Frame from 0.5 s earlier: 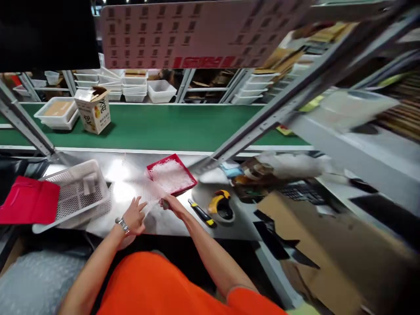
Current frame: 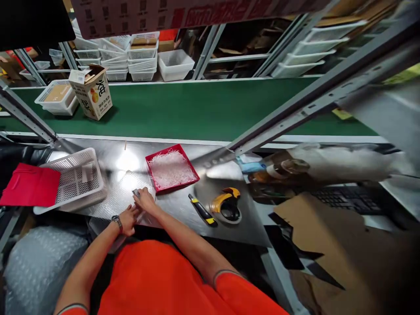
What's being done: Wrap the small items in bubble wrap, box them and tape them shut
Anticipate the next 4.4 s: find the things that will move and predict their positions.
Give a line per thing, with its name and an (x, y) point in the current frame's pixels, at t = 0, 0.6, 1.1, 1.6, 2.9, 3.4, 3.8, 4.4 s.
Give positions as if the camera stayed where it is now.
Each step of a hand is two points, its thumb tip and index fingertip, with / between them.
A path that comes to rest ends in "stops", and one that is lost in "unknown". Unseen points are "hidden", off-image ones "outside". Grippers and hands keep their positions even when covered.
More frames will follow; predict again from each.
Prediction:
small slim item: (136, 193) (135, 196) (133, 194) (133, 199) (134, 195) (136, 190) (134, 194) (129, 203)
small bubble wrap sheet: (125, 194) (120, 202) (118, 207) (118, 206) (119, 207) (121, 205) (119, 207) (124, 207)
left hand: (133, 232)/(137, 227) (132, 216)/(131, 204) (135, 214)/(132, 198) (132, 212)/(129, 200) (129, 201)/(131, 196) (130, 217)/(129, 202) (130, 216)/(129, 201) (128, 223)/(125, 203)
right hand: (135, 197)/(137, 196) (139, 189)/(142, 180) (135, 192)/(135, 191) (133, 201)/(129, 198) (138, 197)/(139, 196) (141, 196)/(139, 190) (136, 200)/(134, 197) (130, 207)/(131, 198)

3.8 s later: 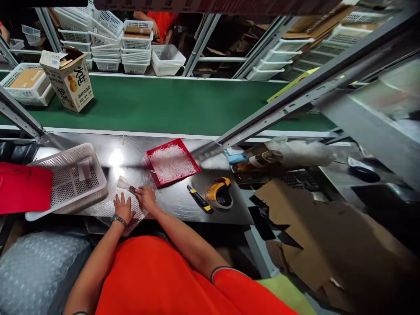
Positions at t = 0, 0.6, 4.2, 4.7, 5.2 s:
small slim item: (133, 190) (129, 199) hidden (137, 179) (135, 181)
large bubble wrap roll: (41, 271) (41, 271) hidden outside (39, 273)
right hand: (137, 195)/(135, 192) (131, 204)/(131, 194) unknown

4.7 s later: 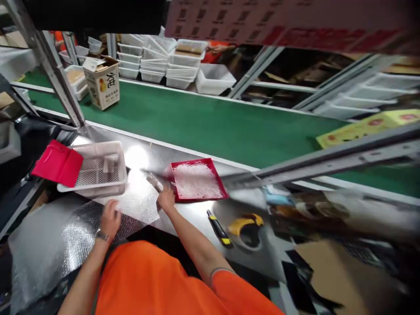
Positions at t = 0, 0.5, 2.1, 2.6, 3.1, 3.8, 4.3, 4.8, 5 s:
large bubble wrap roll: (52, 249) (65, 229) stops
clear bubble wrap piece: (140, 199) (144, 199) (153, 195) (150, 194) (150, 194) (150, 192) (157, 189) (160, 185) (160, 183)
yellow and black utility knife: (219, 229) (219, 229) (141, 192) (177, 250) (209, 228) (208, 216) stops
left hand: (114, 210)/(114, 203) (141, 211)/(138, 190) (137, 206)/(130, 186) (137, 207)/(130, 188) (119, 205)/(115, 187) unknown
right hand: (163, 194)/(165, 188) (159, 194)/(161, 192) (142, 200)/(140, 188) (179, 255)/(171, 237) (213, 235)/(202, 222) (160, 190)/(159, 186) (154, 194)/(156, 189) (157, 200)/(157, 191) (207, 216)/(214, 209)

